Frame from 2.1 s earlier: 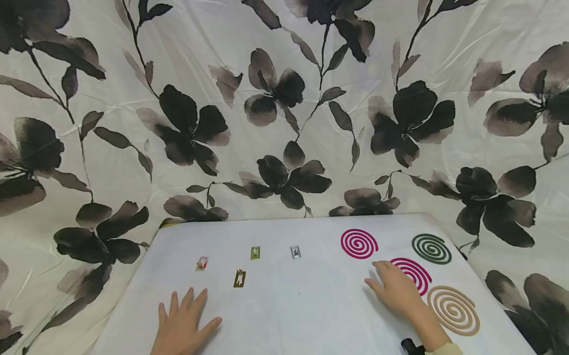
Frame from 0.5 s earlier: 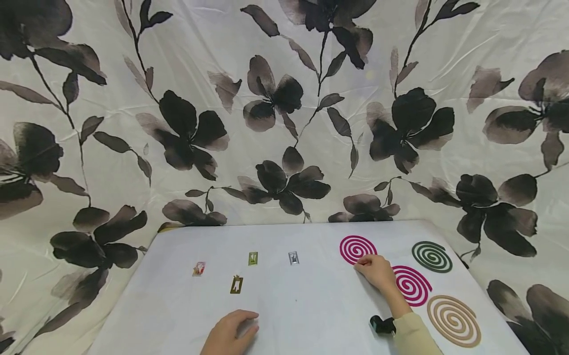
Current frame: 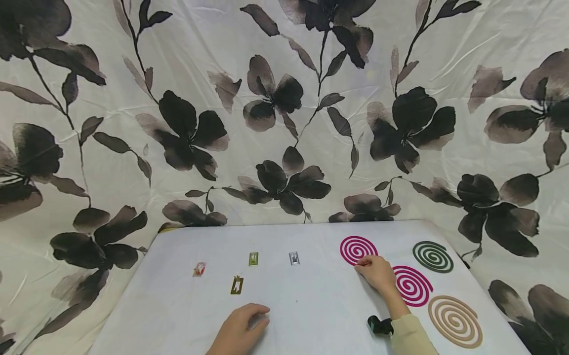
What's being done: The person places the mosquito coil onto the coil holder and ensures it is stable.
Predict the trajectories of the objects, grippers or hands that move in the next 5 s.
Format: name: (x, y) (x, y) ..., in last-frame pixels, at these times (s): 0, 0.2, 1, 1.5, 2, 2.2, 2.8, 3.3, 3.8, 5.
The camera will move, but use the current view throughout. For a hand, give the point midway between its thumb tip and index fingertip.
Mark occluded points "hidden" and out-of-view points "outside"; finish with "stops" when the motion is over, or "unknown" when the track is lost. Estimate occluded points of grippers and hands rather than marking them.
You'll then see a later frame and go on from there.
magenta spiral mosquito coil: (358, 250) (358, 252) (354, 257) (349, 261) (345, 268) (343, 271) (341, 275) stops
left hand: (263, 314) (268, 310) (280, 302) (284, 298) (290, 295) (291, 292) (298, 286) (308, 275) (316, 268) (318, 267)
right hand: (348, 265) (348, 265) (344, 270) (339, 276) (335, 282) (334, 285) (333, 287) (345, 272) stops

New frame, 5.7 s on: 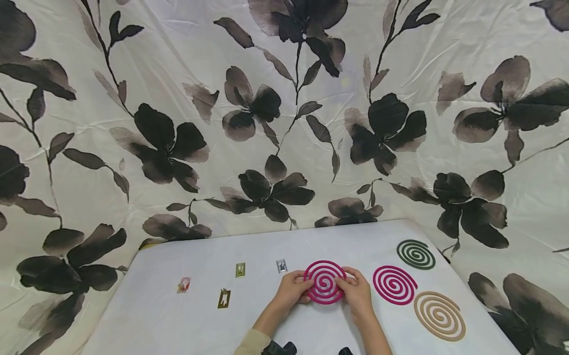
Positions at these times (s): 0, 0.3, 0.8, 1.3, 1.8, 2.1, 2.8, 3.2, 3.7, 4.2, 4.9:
magenta spiral mosquito coil: (325, 282) (318, 283) (307, 287) (295, 294) (283, 298) (277, 299) (255, 305) (242, 308) (230, 305) (221, 293) (221, 282)
left hand: (304, 276) (299, 278) (286, 280) (274, 287) (262, 292) (255, 294) (232, 300) (220, 303) (209, 300) (201, 291) (202, 277)
right hand: (329, 271) (323, 272) (309, 280) (297, 286) (285, 290) (279, 291) (255, 297) (242, 300) (230, 295) (220, 286) (218, 275)

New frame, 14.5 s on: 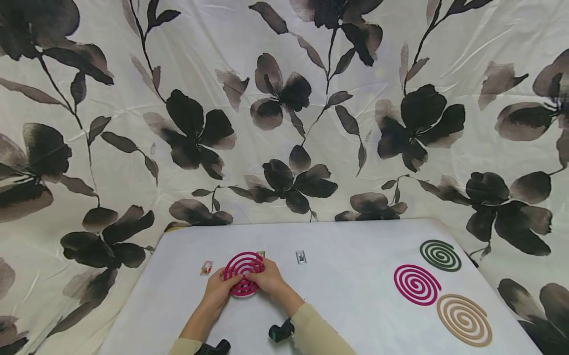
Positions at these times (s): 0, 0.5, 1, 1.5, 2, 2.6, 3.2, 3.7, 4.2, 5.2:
magenta spiral mosquito coil: (243, 274) (243, 274) (244, 276) (244, 279) (243, 282) stops
left hand: (232, 269) (231, 270) (230, 269) (227, 270) (227, 274) (225, 277) (220, 284) (210, 294) (228, 289) (283, 278)
right hand: (241, 265) (242, 267) (245, 266) (245, 270) (243, 276) (243, 279) (248, 282) (258, 286) (275, 291) (345, 275)

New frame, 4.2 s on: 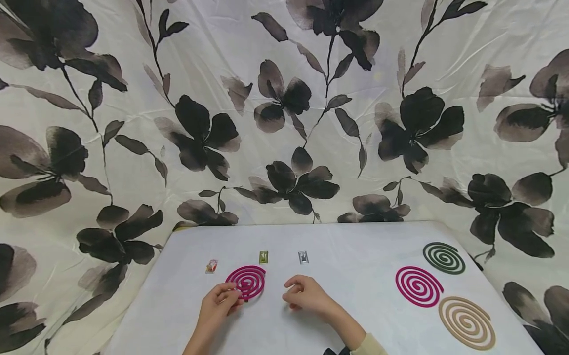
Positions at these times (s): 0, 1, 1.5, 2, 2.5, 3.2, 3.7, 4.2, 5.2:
magenta spiral mosquito coil: (419, 286) (419, 286) (419, 286) (419, 286) (419, 285) (419, 286) (411, 286) (401, 286) (389, 288)
left hand: (231, 285) (284, 276) (300, 278) (314, 280) (324, 285) (336, 288) (337, 288) (340, 288) (344, 288)
right hand: (276, 289) (345, 274) (367, 280) (387, 283) (396, 289) (393, 290) (386, 290) (377, 291) (364, 295)

